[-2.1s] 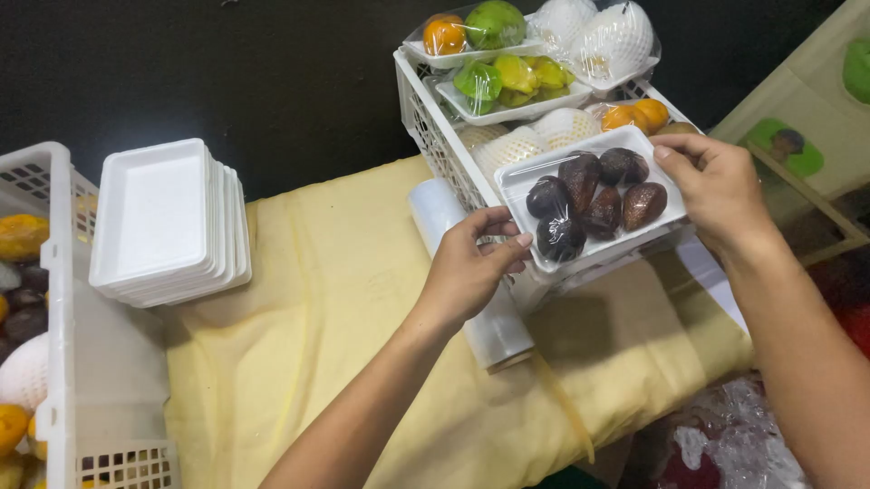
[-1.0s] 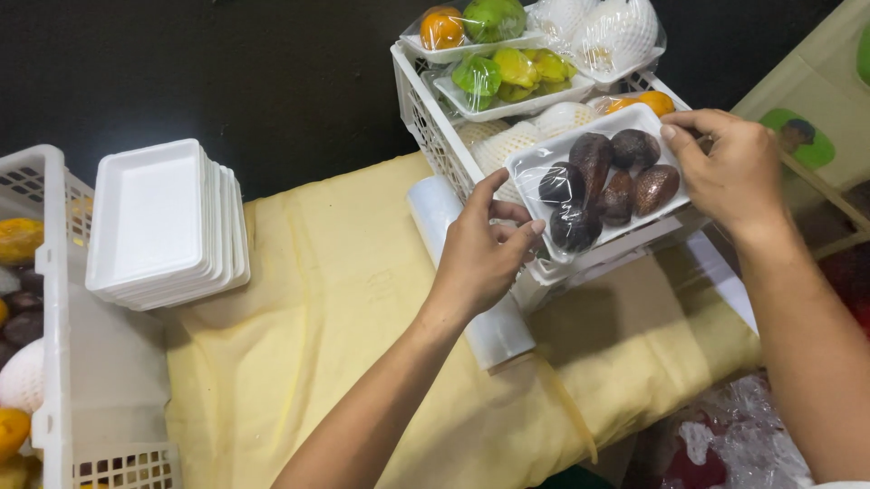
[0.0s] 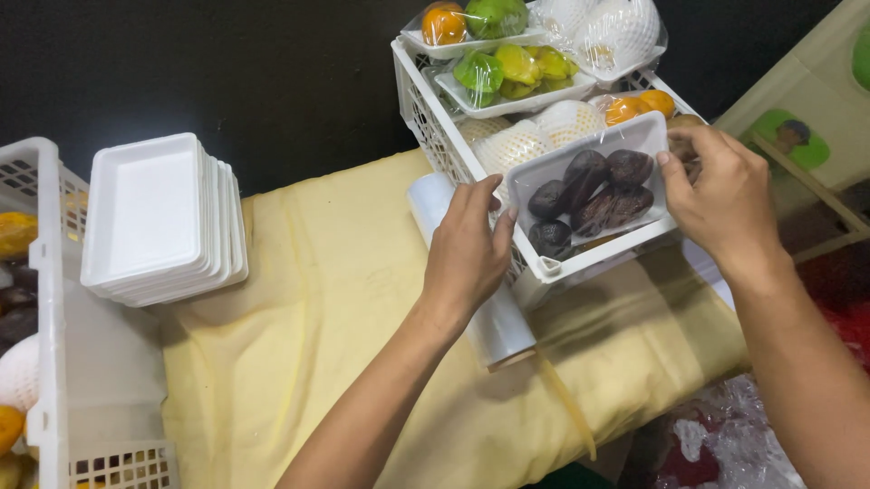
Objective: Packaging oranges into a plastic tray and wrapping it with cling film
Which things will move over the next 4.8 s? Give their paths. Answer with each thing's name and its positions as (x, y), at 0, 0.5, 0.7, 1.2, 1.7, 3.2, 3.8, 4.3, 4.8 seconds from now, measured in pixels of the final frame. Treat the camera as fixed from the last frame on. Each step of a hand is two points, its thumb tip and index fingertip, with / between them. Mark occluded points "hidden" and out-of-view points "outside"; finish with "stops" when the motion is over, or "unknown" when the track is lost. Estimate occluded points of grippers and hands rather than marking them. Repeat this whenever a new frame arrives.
white foam tray: (141, 208) (141, 208) (141, 208) (141, 208) (131, 206) (313, 351) (316, 368) (291, 380) (291, 380)
left hand: (510, 211)/(501, 179) (430, 257)/(413, 227) (294, 268)/(284, 256) (106, 292)/(98, 301) (104, 285)/(90, 284) (233, 399)/(225, 372) (246, 411)/(241, 390) (240, 425)/(216, 401) unknown
right hand: (667, 157)/(669, 136) (625, 158)/(633, 128) (490, 181)/(496, 153) (215, 191)/(213, 168) (164, 141)/(180, 127) (390, 370)/(398, 332) (392, 378)/(399, 339) (386, 385)/(413, 319) (205, 450)/(184, 410)

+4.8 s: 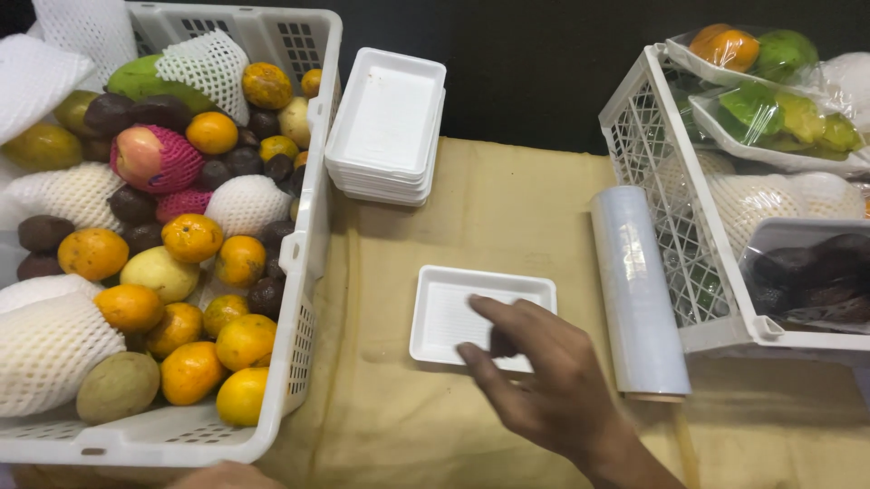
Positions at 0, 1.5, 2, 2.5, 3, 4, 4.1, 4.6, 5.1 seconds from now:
small orange: (192, 238) (189, 239) (179, 214) (171, 207) (472, 299) (455, 299) stops
right hand: (468, 346)/(474, 303) (211, 278)/(208, 217) (191, 244)/(189, 191) (169, 256)/(155, 155) (462, 339)/(478, 269) (457, 326)/(461, 276) (454, 327)/(461, 277) (427, 349)/(437, 272) (199, 377)/(177, 319)

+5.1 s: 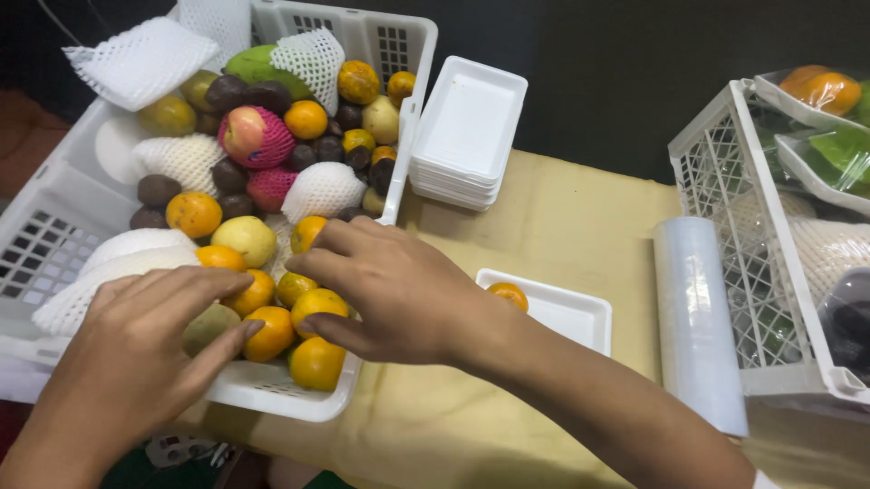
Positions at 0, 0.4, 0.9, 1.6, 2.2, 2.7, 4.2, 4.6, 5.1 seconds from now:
yellowish orange: (318, 311) (318, 311) (307, 319) (336, 224) (578, 289) (561, 302) (551, 303) stops
left hand: (249, 339)/(248, 290) (254, 340)/(249, 323) (279, 337)/(280, 323) (312, 263)/(314, 199) (598, 344)/(591, 263) (549, 331)/(562, 280) (301, 284)/(306, 243) (285, 249)/(289, 233) (289, 253)/(299, 228)
right hand: (306, 325)/(292, 271) (306, 311)/(293, 295) (334, 320)/(328, 308) (347, 271)/(322, 175) (591, 342)/(612, 251) (569, 336)/(577, 277) (336, 253)/(325, 217) (307, 241)/(307, 225) (308, 258)/(311, 247)

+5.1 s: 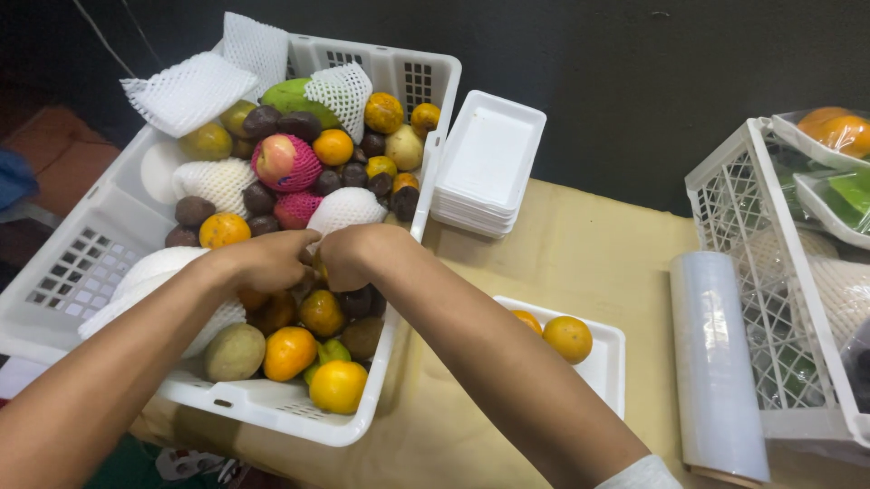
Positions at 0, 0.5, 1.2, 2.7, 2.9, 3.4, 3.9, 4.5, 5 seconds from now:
large orange: (321, 265) (318, 233) (403, 261) (603, 383) stops
yellow orange with green spot: (339, 386) (339, 386) (339, 386) (339, 386) (339, 386) (339, 386) (339, 386) (332, 390) (319, 364)
left hand: (317, 277)/(326, 252) (319, 258)/(313, 232) (400, 310)/(390, 214) (582, 364)/(590, 324) (579, 379)/(588, 335) (405, 438)/(419, 375) (304, 371)/(302, 354) (314, 408)/(300, 387) (285, 378)/(308, 361)
right hand: (334, 282)/(337, 270) (325, 254)/(340, 223) (408, 327)/(425, 209) (602, 414)/(620, 356) (602, 419)/(620, 352) (493, 366)/(496, 307) (330, 374)/(338, 343) (347, 420)/(342, 376) (322, 390)/(337, 351)

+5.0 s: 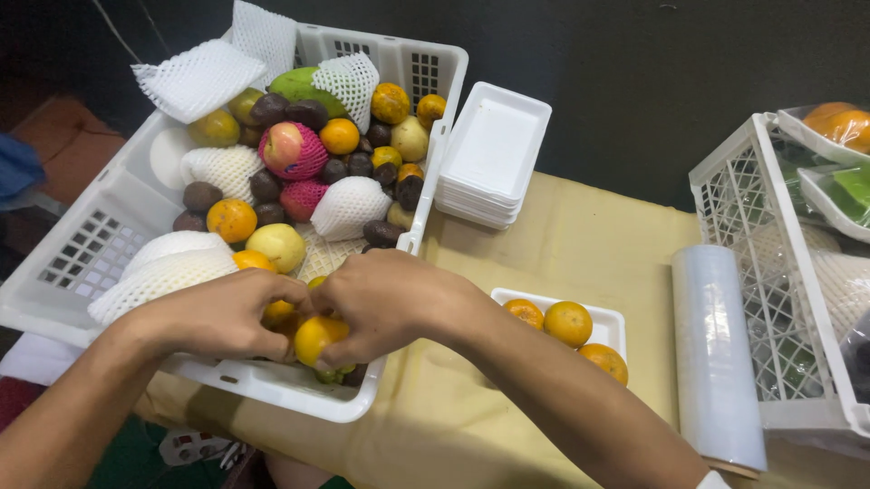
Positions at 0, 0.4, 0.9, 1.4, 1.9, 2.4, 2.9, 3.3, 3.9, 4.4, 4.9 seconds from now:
yellow orange with green spot: (321, 341) (384, 283) (560, 335) (548, 361) stops
roll of cling film: (718, 357) (718, 357) (718, 357) (718, 357) (718, 357) (718, 357) (725, 354) (731, 354) (700, 345) (720, 362) (691, 346)
left hand: (288, 354)/(310, 339) (358, 325)/(371, 263) (570, 370)/(572, 320) (533, 349)/(547, 324) (525, 342)/(531, 320) (529, 347)/(530, 321) (616, 385)/(597, 387) (744, 448)/(706, 399) (723, 405)/(699, 384) (724, 445)/(719, 405) (688, 441)/(688, 391)
right hand: (324, 363)/(339, 328) (398, 325)/(382, 249) (554, 373)/(575, 309) (551, 385)/(569, 351) (544, 386)/(570, 359) (657, 403)/(661, 398) (757, 451)/(787, 436) (732, 456)/(769, 441) (766, 484)/(755, 426) (801, 407)/(742, 366) (760, 328)/(660, 318)

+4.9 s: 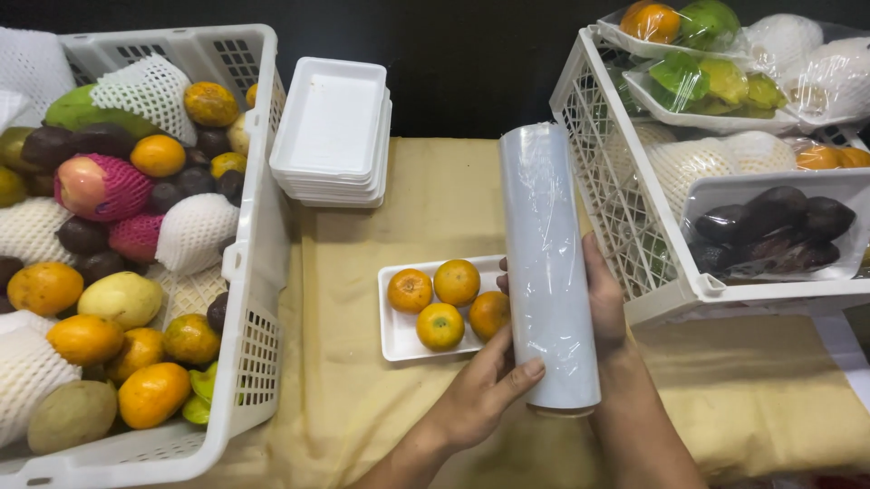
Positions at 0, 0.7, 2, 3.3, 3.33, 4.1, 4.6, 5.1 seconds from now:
roll of cling film: (549, 269) (528, 277) (514, 293) (518, 302) (519, 302) (544, 308) (546, 308) (561, 314)
left hand: (538, 364)/(546, 314) (477, 175)/(462, 167) (419, 164)/(431, 173) (441, 181)/(443, 198) (442, 180)/(445, 197) (437, 176)/(437, 190) (438, 223)/(474, 218) (495, 294)/(501, 308)
right hand: (588, 234)/(510, 252) (564, 247)/(507, 250) (528, 272)/(513, 238) (522, 287)/(524, 248) (521, 288)/(522, 252) (523, 295)/(530, 250) (538, 292)/(528, 235) (575, 305)/(557, 230)

